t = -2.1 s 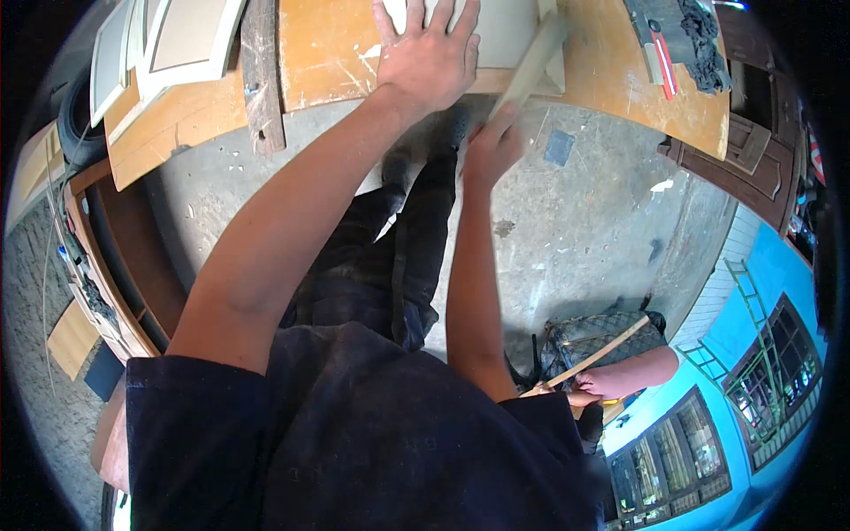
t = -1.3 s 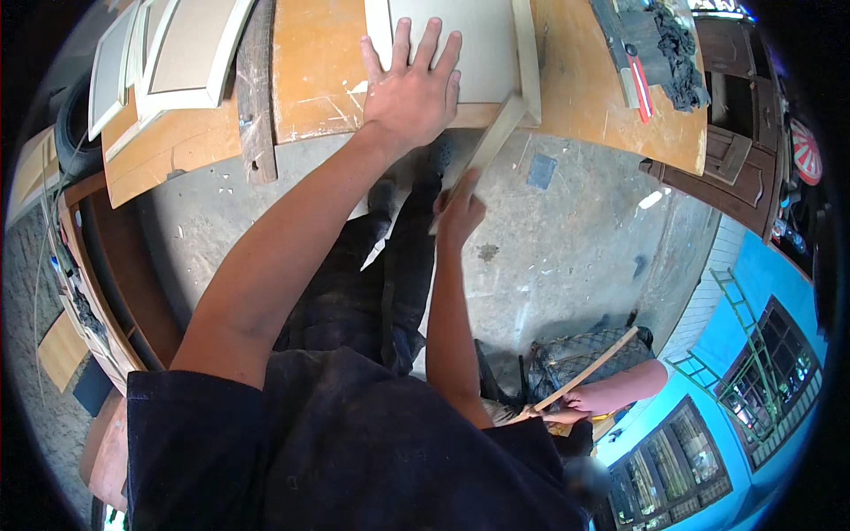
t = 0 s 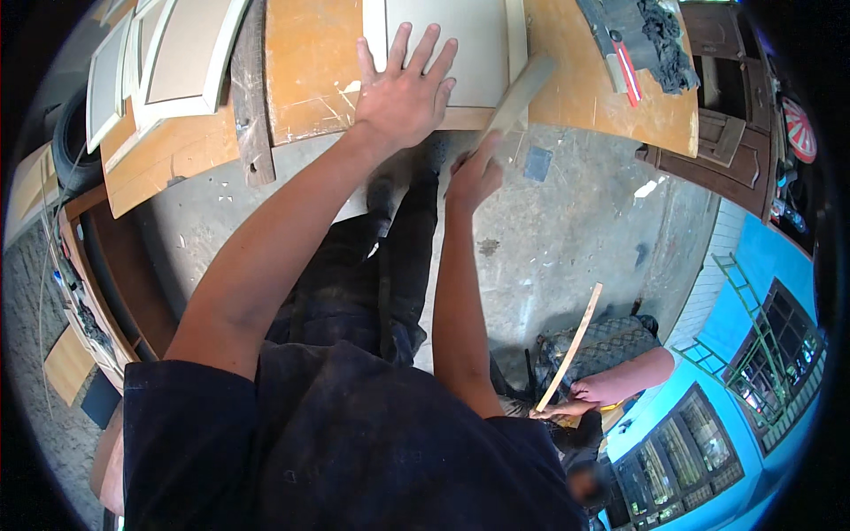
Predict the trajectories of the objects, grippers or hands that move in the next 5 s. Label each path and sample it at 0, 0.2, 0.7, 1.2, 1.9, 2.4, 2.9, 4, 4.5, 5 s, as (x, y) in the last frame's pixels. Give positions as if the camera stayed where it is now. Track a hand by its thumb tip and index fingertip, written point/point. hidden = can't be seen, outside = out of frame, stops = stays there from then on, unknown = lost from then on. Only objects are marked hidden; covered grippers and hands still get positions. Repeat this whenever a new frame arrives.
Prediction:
flat wooden sanding stick: (502, 119) (485, 160) (533, 125) (503, 154) (491, 156) (502, 128) (484, 122) (464, 144) (465, 140) (499, 101)
right hand: (496, 141)/(458, 168) (487, 166)/(449, 185) (519, 139)/(478, 151) (507, 160)/(470, 181) (496, 158)/(460, 171) (493, 148)/(455, 167) (479, 139)/(446, 167) (462, 155)/(437, 177) (458, 159)/(432, 174) (482, 125)/(454, 143)

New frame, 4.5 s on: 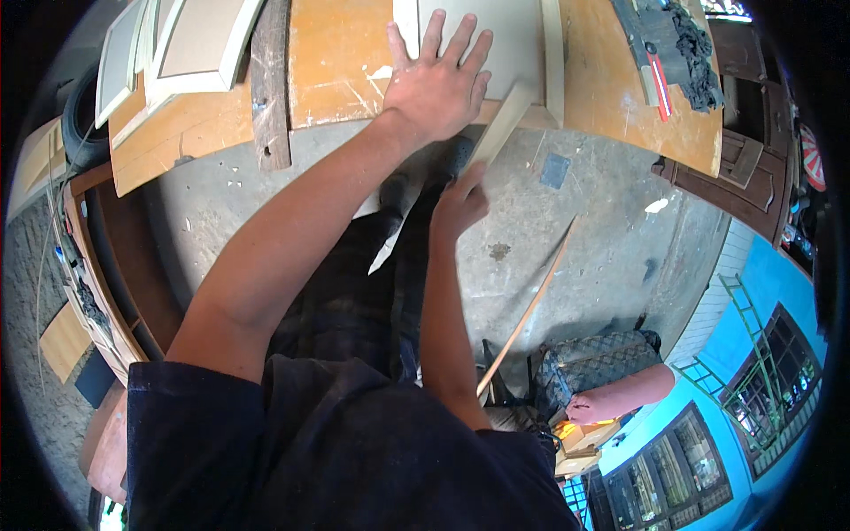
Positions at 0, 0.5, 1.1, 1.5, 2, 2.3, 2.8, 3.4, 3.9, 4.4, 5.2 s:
flat wooden sanding stick: (490, 142) (529, 106) (480, 154) (485, 146) (512, 94) (480, 141) (500, 104) (470, 145) (450, 157) (475, 102) (490, 100)
right hand: (483, 161)/(453, 174) (510, 128)/(479, 144) (480, 164)/(453, 182) (482, 163)/(455, 178) (498, 128)/(467, 146) (467, 162)/(434, 178) (473, 138)/(447, 154) (468, 172)/(438, 191) (439, 178)/(424, 198) (456, 145)/(436, 170) (471, 138)/(446, 167)

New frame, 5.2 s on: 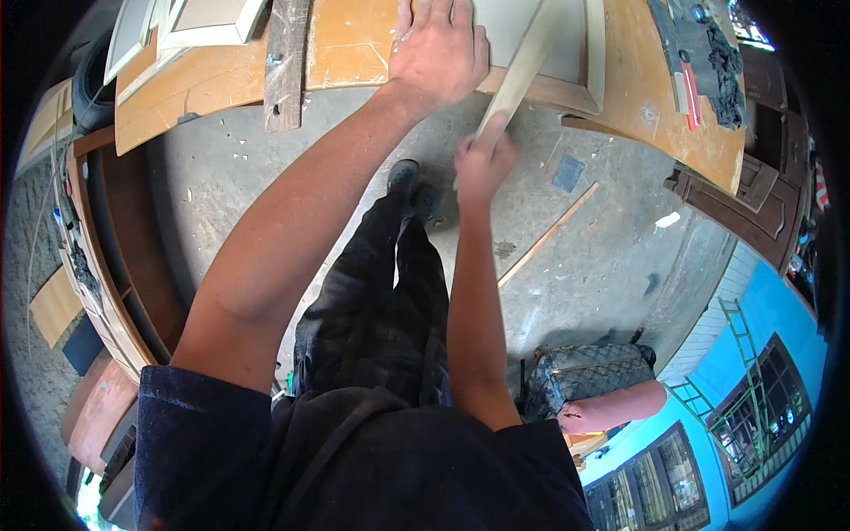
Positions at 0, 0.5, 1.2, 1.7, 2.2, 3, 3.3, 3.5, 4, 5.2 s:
flat wooden sanding stick: (515, 84) (492, 132) (513, 108) (494, 128) (523, 92) (596, 107) (549, 138) (574, 108) (519, 112) (497, 101)
wooden picture frame with grey backing: (516, 14) (520, 17) (523, 14) (525, 13) (519, 8) (527, 14) (532, 11) (536, 10) (538, 21) (545, 20)
right hand: (492, 120)/(462, 148) (479, 152)/(451, 176) (501, 131)/(468, 151) (478, 153)/(450, 178) (513, 114)/(477, 145) (583, 124)/(542, 142) (540, 153)/(501, 178) (570, 120)/(529, 146) (511, 127)/(470, 158) (478, 125)/(452, 147)

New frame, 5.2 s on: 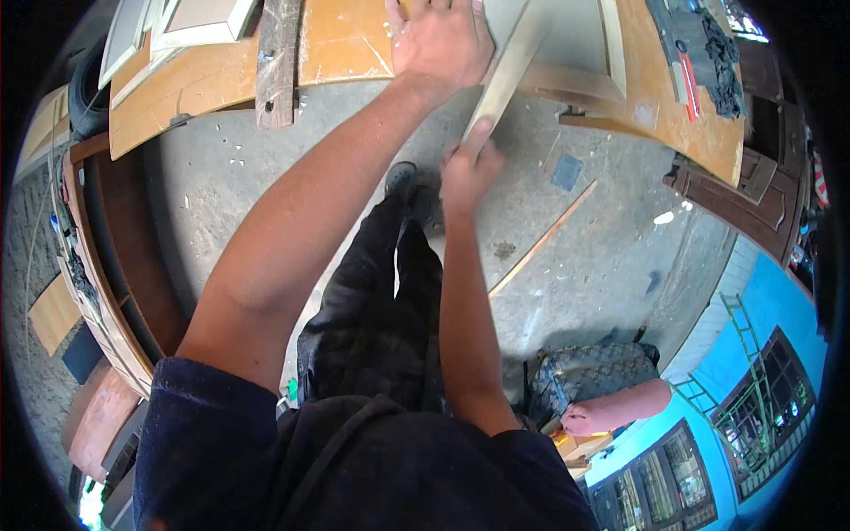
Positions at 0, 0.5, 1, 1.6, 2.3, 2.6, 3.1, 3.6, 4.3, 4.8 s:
flat wooden sanding stick: (497, 97) (514, 70) (481, 113) (516, 68) (549, 77) (520, 87) (513, 99) (482, 112) (496, 92) (492, 119)
right hand: (479, 122)/(452, 145) (501, 95)/(465, 118) (468, 139)/(435, 160) (488, 106)/(452, 133) (521, 103)/(474, 130) (508, 118)/(463, 149) (505, 115)/(462, 141) (466, 145)/(431, 170) (486, 117)/(448, 147) (480, 135)/(447, 154)

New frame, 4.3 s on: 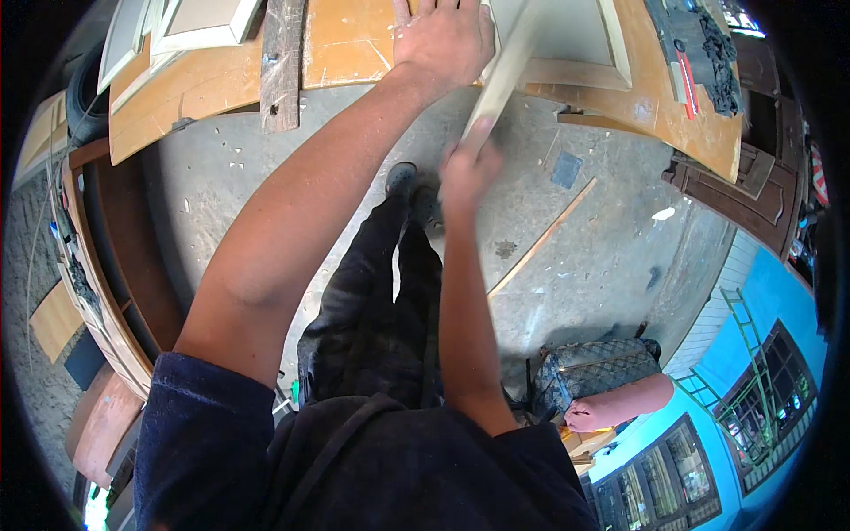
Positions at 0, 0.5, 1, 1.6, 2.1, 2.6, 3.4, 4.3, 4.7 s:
flat wooden sanding stick: (497, 93) (492, 120) (507, 77) (511, 73) (492, 105) (483, 166) (625, 134) (585, 23) outside
wooden picture frame with grey backing: (542, 10) (544, 12) (545, 9) (545, 5) (544, 3) (551, 0) outside outside outside
right hand: (487, 118)/(450, 148) (481, 135)/(448, 155) (486, 112)/(452, 135) (493, 102)/(452, 129) (483, 123)/(442, 150) (475, 203)/(448, 228) (615, 170)/(581, 200) (562, 53)/(590, 70) outside/(640, 17)

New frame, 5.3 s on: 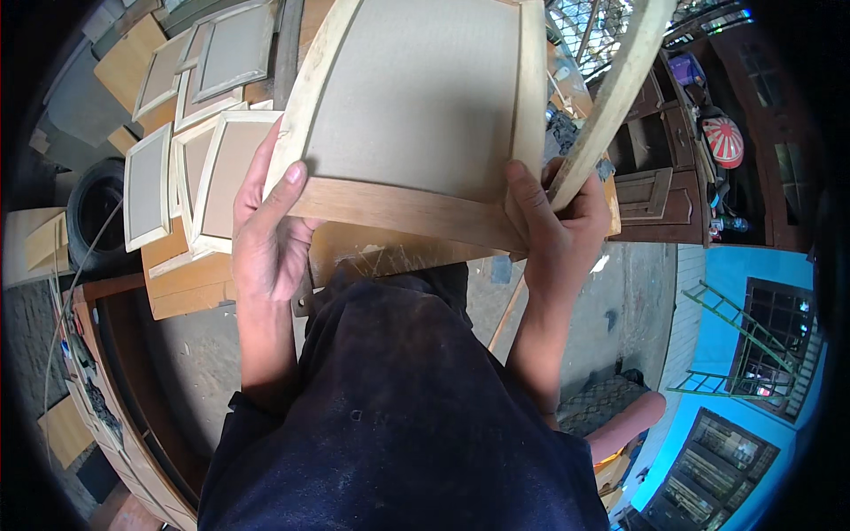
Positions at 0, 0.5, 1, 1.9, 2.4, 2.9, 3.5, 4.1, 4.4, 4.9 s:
flat wooden sanding stick: (608, 113) (608, 114) (695, 129) (617, 119) (607, 115) (605, 116) (628, 127) (679, 144) (642, 116) (680, 134)
wooden picture frame with grey backing: (414, 93) (451, 75) (515, 30) (449, 57) (424, 60) (439, 52) (462, 36) (415, 99) (409, 150) (412, 152)
left hand: (297, 161)/(287, 120) (353, 155)/(336, 100) (371, 196)/(368, 149) (377, 134)/(373, 111) (289, 122)/(344, 117) (396, 147)/(370, 95) (400, 148)/(385, 100) (278, 200)/(288, 151) (261, 158)/(277, 128) (268, 142)/(288, 117)
right hand: (513, 167)/(540, 177) (546, 142)/(551, 137) (631, 130)/(623, 117) (571, 124)/(566, 123) (556, 121)/(553, 124) (545, 119)/(541, 121) (551, 132)/(552, 125) (617, 161)/(583, 140) (565, 154)/(539, 146) (584, 165)/(555, 150)

